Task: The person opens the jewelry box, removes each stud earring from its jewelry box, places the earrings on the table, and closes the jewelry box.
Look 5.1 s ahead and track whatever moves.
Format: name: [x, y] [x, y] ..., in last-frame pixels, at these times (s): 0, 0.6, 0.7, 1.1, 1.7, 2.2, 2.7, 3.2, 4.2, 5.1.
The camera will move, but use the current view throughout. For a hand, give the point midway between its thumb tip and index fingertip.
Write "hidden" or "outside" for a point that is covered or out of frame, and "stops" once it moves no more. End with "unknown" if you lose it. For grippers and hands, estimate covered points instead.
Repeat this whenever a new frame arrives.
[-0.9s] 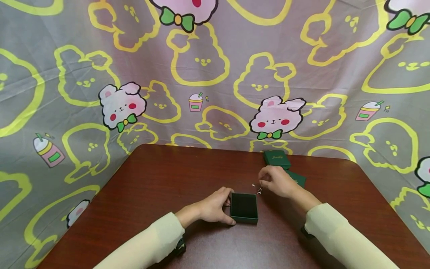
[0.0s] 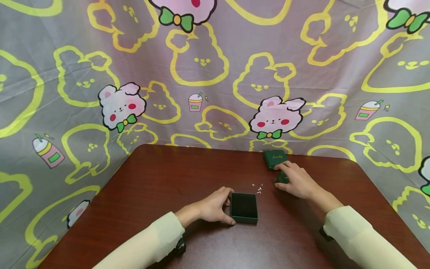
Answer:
green jewelry box lid: [289, 179] [287, 180] [287, 180] [288, 180] [288, 182] [287, 186] [285, 191] [281, 198] [269, 201] [247, 204]
right hand: [275, 178] [285, 178] [286, 179] [287, 181] [289, 184] [289, 188] [285, 193] [281, 201] [268, 203] [246, 206]

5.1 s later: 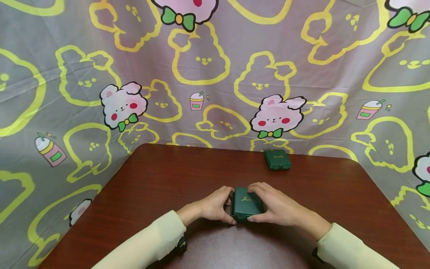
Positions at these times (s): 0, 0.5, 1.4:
right hand: [247, 205] [242, 207] [241, 212]

